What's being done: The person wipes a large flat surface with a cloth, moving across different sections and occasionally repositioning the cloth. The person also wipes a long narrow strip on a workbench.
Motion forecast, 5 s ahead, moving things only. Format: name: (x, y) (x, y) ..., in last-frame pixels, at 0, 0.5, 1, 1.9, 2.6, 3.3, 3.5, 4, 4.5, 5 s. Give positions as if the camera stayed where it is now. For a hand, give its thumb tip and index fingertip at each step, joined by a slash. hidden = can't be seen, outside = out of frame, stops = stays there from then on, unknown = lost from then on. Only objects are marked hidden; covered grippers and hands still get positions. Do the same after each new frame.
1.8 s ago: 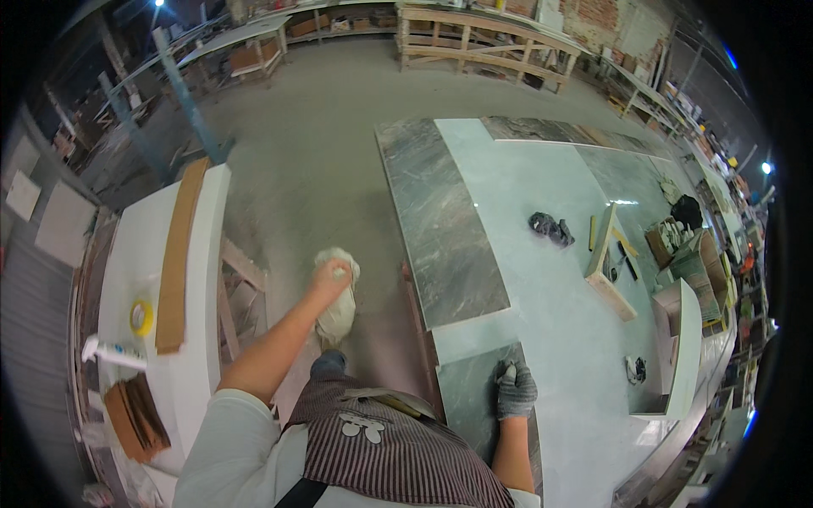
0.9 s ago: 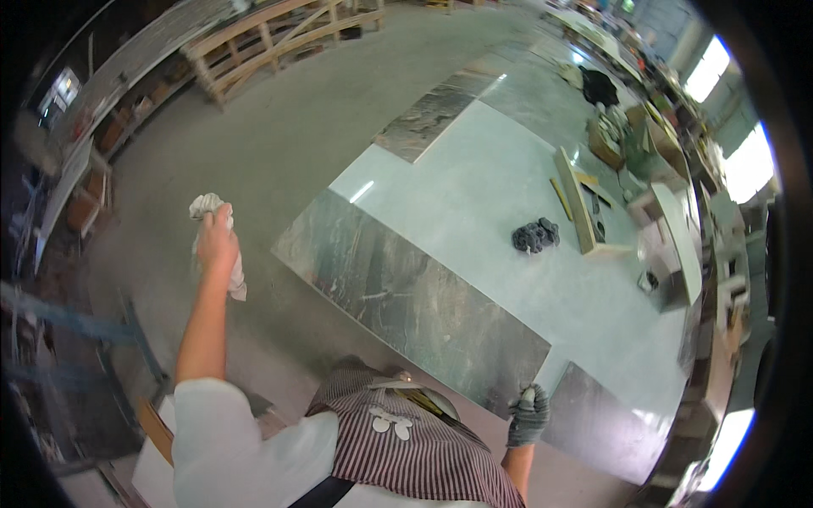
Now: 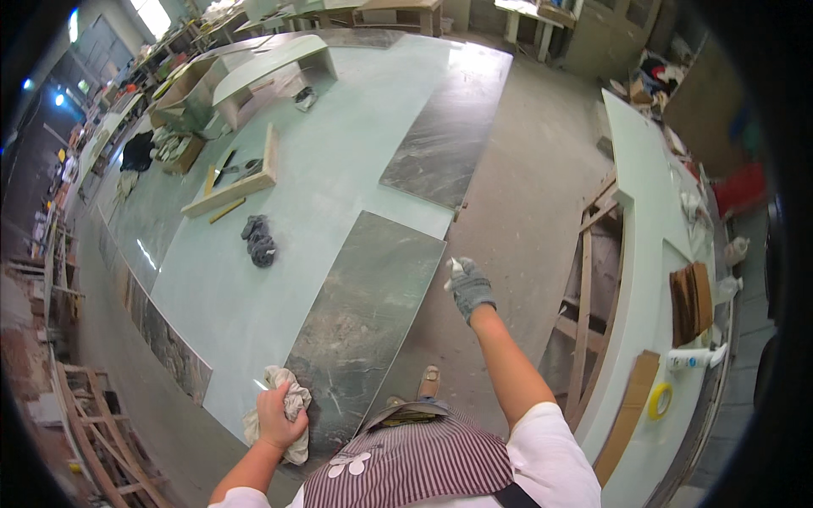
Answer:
small scraper blade: (452, 263) (439, 250) (438, 251) (431, 268) (409, 319) (404, 330) (402, 333) (389, 365) (380, 385) (369, 407)
right hand: (453, 264)/(447, 266) (442, 250)/(443, 254) (438, 257)/(441, 259) (430, 270)/(434, 277) (408, 330)/(413, 330) (402, 336)/(406, 335) (399, 342)/(404, 339) (387, 372)/(393, 372) (379, 393)/(384, 389) (367, 413)/(373, 410)

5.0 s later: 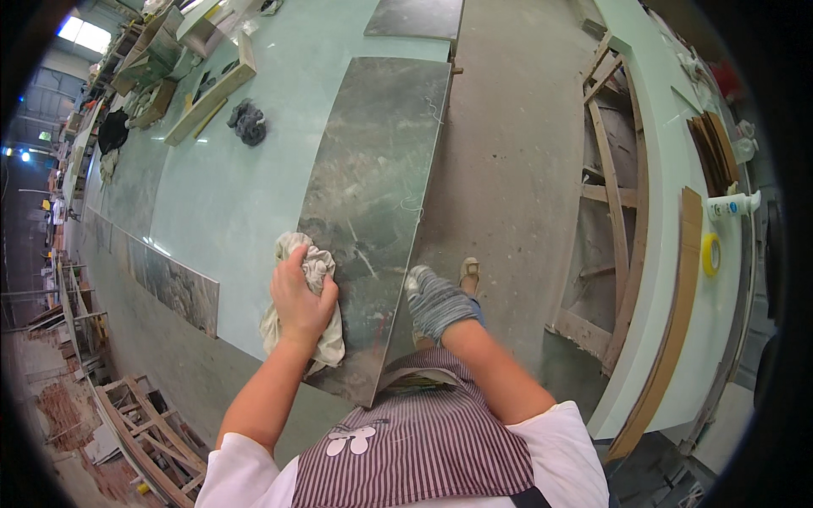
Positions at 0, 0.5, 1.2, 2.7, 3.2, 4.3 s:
off-white cloth rag: (310, 292) (309, 290) (305, 294) (305, 290) (305, 292) (305, 407)
small scraper blade: (409, 276) (399, 315) (389, 351) (389, 370) (385, 392) hidden
left hand: (323, 278)/(303, 247) (325, 271)/(305, 242) (328, 262)/(306, 234) (326, 259)/(303, 233) (328, 258)/(304, 232) (357, 437)/(379, 421)
right hand: (409, 283)/(415, 280) (398, 322)/(404, 319) (388, 360)/(395, 353) (388, 378)/(391, 365) (385, 408)/(384, 402) (463, 375)/(462, 371)

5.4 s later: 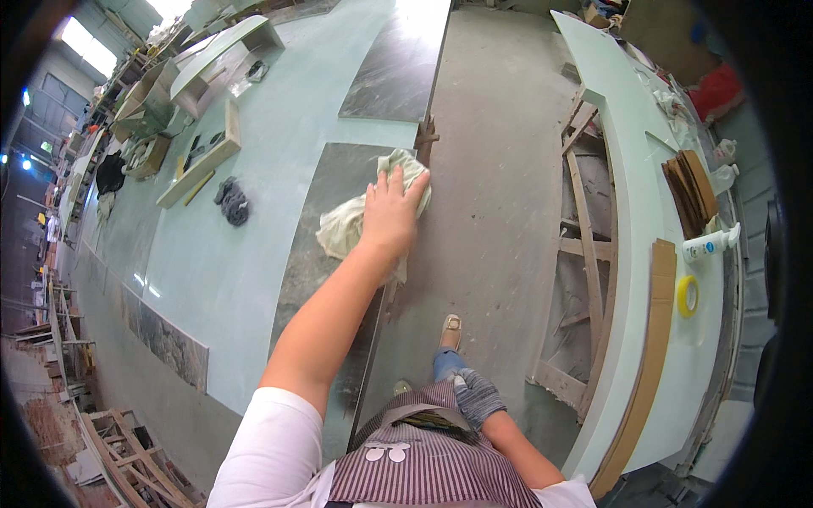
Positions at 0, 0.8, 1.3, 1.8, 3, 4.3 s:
off-white cloth rag: (368, 211) (331, 392) (254, 478) (284, 391) (289, 396) (323, 343)
small scraper blade: hidden (428, 390) (421, 400) (444, 340) (397, 325) (416, 264)
left hand: (406, 214)/(423, 174) (378, 426)/(398, 405) (269, 468)/(269, 442) (334, 382)/(304, 355) (339, 380)/(305, 353) (351, 298)/(310, 288)
right hand: (455, 377)/(454, 375) (430, 390)/(430, 392) (421, 399)/(420, 404) (443, 342)/(437, 349) (397, 325)/(396, 337) (414, 261)/(417, 270)

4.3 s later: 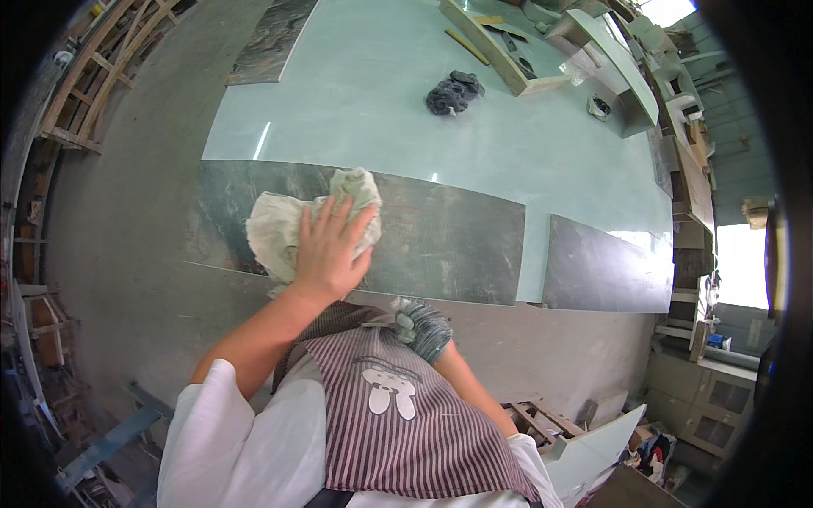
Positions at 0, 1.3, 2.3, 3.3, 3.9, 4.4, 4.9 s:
off-white cloth rag: (305, 225) (316, 227) (316, 224) (448, 265) (197, 255) (286, 250) (208, 250)
small scraper blade: (399, 302) (455, 306) (484, 306) (530, 320) (523, 314) (474, 277) (390, 239)
left hand: (359, 246)/(365, 204) (363, 240)/(368, 199) (357, 237)/(363, 197) (484, 304)/(509, 277) (225, 270)/(213, 256) (323, 276)/(308, 249) (233, 277)/(220, 255)
right hand: (402, 299)/(393, 305) (455, 304)/(451, 309) (483, 306)/(479, 311) (535, 319)/(530, 320) (530, 314)/(523, 318) (475, 278)/(468, 277) (388, 238)/(389, 241)

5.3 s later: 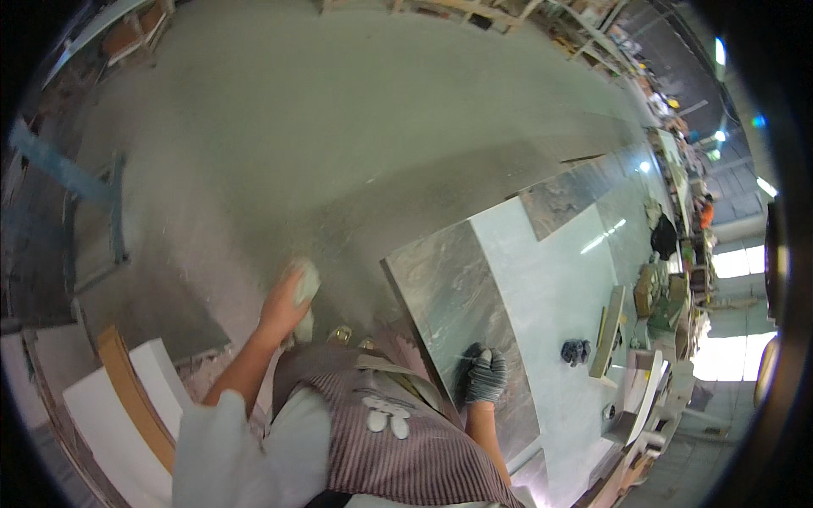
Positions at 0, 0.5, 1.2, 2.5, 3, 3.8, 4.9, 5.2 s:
off-white cloth rag: (304, 290) hidden hidden (441, 96) (607, 178) stops
small scraper blade: hidden hidden (498, 308) (482, 327) (537, 181) (564, 178) (559, 183) (546, 188)
left hand: (308, 297)/(301, 268) (254, 307)/(239, 291) (239, 180)/(234, 168) (449, 97)/(456, 91) (598, 187)/(614, 192) (594, 198)/(610, 202) stops
right hand: (485, 350)/(478, 350) (488, 290)/(488, 291) (497, 307)/(495, 308) (484, 321)/(483, 320) (537, 179)/(533, 176) (566, 179)/(564, 176) (558, 183)/(558, 181) (544, 189)/(547, 186)

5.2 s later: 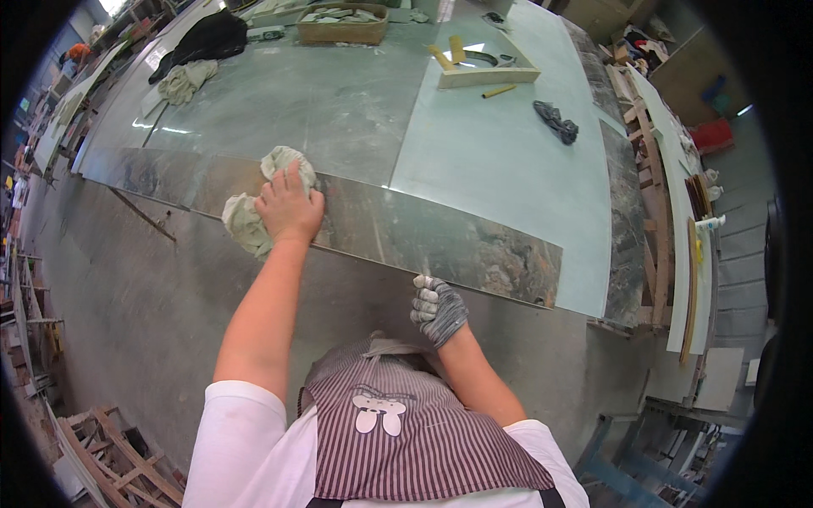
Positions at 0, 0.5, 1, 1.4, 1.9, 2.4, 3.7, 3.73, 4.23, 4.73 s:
off-white cloth rag: (264, 203) (259, 200) (257, 197) (257, 198) (255, 199) (260, 207) (306, 211) (292, 206) (232, 211) (347, 316)
small scraper blade: (420, 277) (445, 286) (478, 295) (489, 300) (528, 312) (564, 361) (513, 242) (514, 242) (517, 243) (521, 242)
right hand: (425, 278)/(419, 279) (447, 287)/(442, 290) (481, 296)/(473, 300) (491, 304)/(488, 305) (529, 313)/(526, 316) (567, 360)/(566, 359) (512, 243)/(507, 242) (513, 243)/(507, 242) (515, 239)/(513, 243) (517, 238)/(515, 240)

